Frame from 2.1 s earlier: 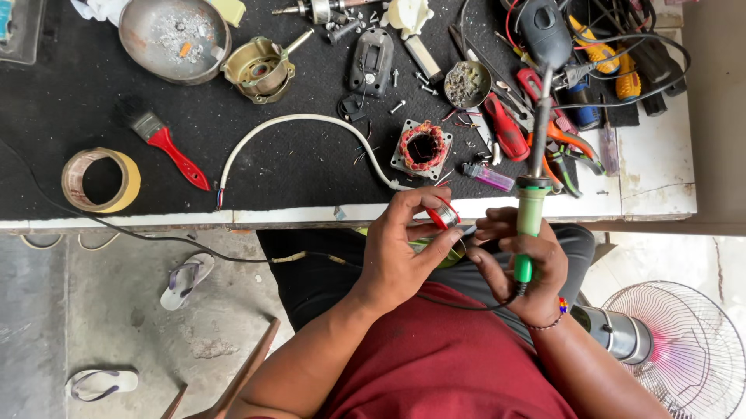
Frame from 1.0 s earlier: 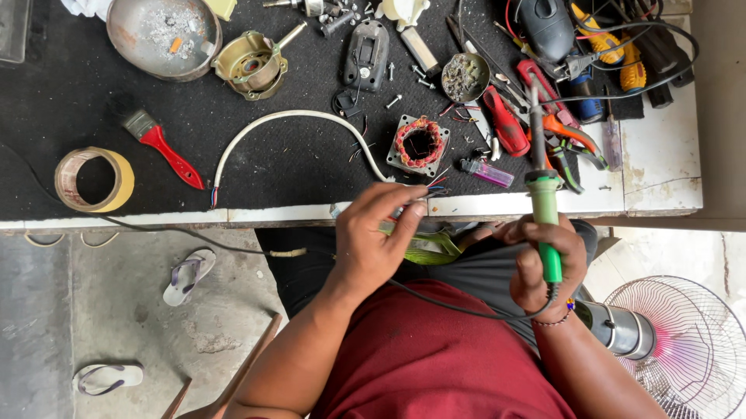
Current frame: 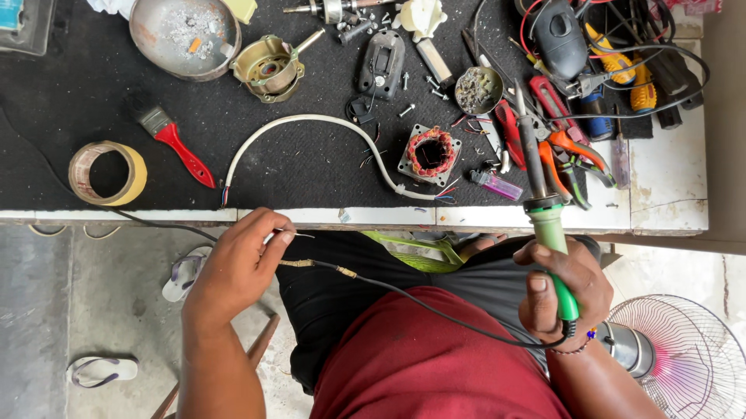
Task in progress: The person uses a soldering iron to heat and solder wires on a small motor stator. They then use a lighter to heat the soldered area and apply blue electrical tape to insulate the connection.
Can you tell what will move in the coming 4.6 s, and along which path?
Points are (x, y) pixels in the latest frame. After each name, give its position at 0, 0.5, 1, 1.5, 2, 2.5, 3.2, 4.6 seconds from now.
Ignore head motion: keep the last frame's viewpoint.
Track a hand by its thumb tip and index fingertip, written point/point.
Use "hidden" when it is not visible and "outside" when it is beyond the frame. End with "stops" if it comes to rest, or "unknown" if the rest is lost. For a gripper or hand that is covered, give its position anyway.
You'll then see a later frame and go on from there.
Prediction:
green-handled soldering iron: (543, 209) (505, 207) (607, 180) (548, 153) (522, 144) (520, 141) (554, 178) (515, 255)
red spool of solder wire: (270, 236) (209, 284) (186, 201) (287, 183) (288, 203) (300, 209) (346, 211) (388, 194)
left hand: (286, 231)/(290, 238) (231, 283)/(232, 284) (223, 184)/(227, 201) (309, 175)/(312, 181) (311, 191)/(316, 188) (323, 197)/(327, 195) (369, 201)/(367, 203) (407, 181)/(409, 176)
right hand: (542, 276)/(540, 250) (500, 269)/(497, 247) (612, 242)/(616, 211) (567, 190)/(566, 157) (539, 170)/(535, 148) (536, 166)/(533, 144) (576, 226)/(582, 186) (550, 305)/(545, 265)

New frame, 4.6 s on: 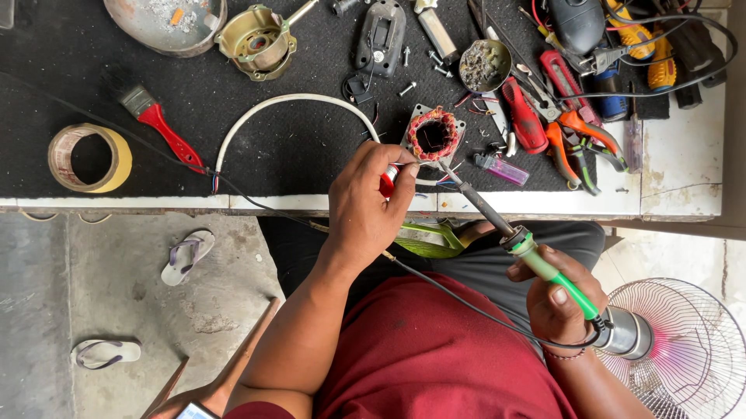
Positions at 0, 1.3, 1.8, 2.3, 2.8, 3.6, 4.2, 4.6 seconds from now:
green-handled soldering iron: (520, 243) (519, 244) (517, 243) (516, 244) (515, 244) (533, 224) (540, 224) (536, 231)
red spool of solder wire: (388, 180) (391, 180) (390, 180) (391, 182) (392, 182) (323, 141) (313, 131) (313, 131)
left hand: (408, 166)/(410, 162) (411, 166)/(412, 164) (410, 166)/(411, 164) (412, 166)/(413, 164) (414, 168)/(415, 165) (334, 153)/(331, 130) (443, 190)/(434, 175) (443, 181)/(440, 177)
right hand: (555, 295)/(551, 253) (553, 296)/(549, 254) (551, 296)/(548, 255) (551, 296)/(546, 254) (550, 298)/(546, 256) (552, 275)/(551, 235) (558, 274)/(557, 234) (560, 287)/(552, 244)

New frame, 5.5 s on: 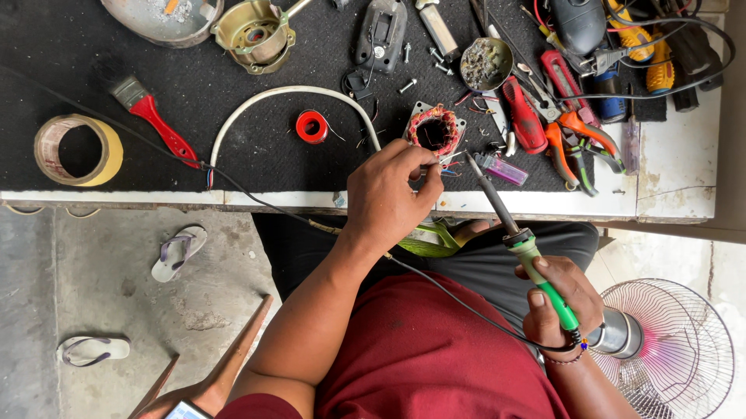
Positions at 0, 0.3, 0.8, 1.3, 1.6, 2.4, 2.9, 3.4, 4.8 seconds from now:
right hand: (540, 291)/(539, 261) (540, 291)/(538, 260) (538, 289)/(535, 260) (532, 289)/(531, 260) (534, 289)/(532, 260) (533, 288)/(530, 261) (533, 289)/(529, 260) (524, 290)/(520, 265) (520, 288)/(516, 268)

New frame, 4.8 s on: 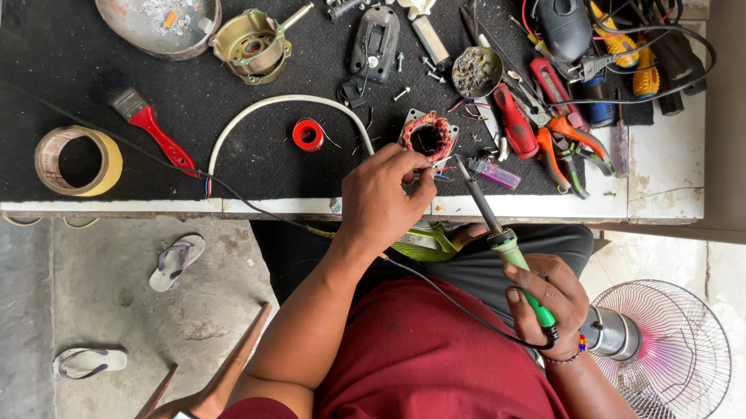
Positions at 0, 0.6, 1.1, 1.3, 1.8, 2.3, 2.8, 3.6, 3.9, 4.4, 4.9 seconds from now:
green-handled soldering iron: (504, 244) (520, 240) (509, 242) (512, 241) (505, 242) stops
right hand: (515, 289)/(510, 270) (530, 291)/(543, 258) (530, 290)/(528, 265) (527, 289)/(525, 269) (515, 290)/(511, 273) (512, 287)/(505, 278) stops

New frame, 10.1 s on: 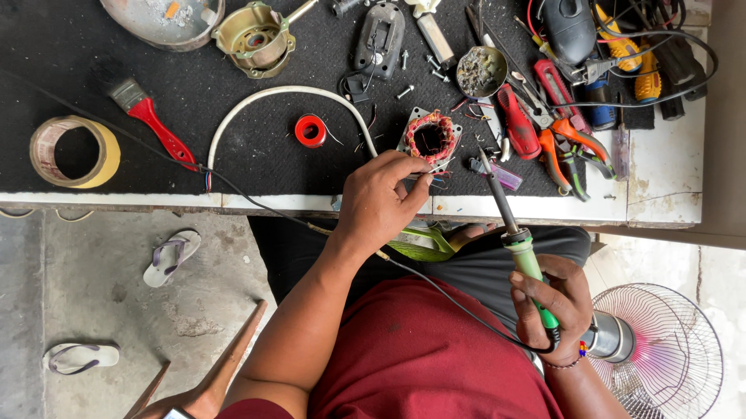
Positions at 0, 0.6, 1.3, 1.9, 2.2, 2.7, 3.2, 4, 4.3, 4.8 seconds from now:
green-handled soldering iron: (518, 242) (521, 239) (526, 229) (370, 167) (170, 67) (148, 3) (163, 5) stops
left hand: (425, 177)/(428, 173) (423, 183)/(424, 175) (423, 196)/(424, 194) (385, 237)/(388, 185) (156, 134)/(189, 91) (135, 39)/(135, 37) (142, 42)/(130, 14) (416, 187)/(420, 181) (438, 183)/(428, 169) (437, 175)/(434, 171)
right hand: (525, 286)/(516, 279) (527, 285)/(519, 275) (528, 281)/(523, 266) (406, 252)/(418, 194) (406, 268)/(407, 219) (418, 273)/(412, 236) (423, 272)/(417, 237) (495, 193)/(498, 187) (472, 181)/(472, 167) (475, 180)/(475, 164)

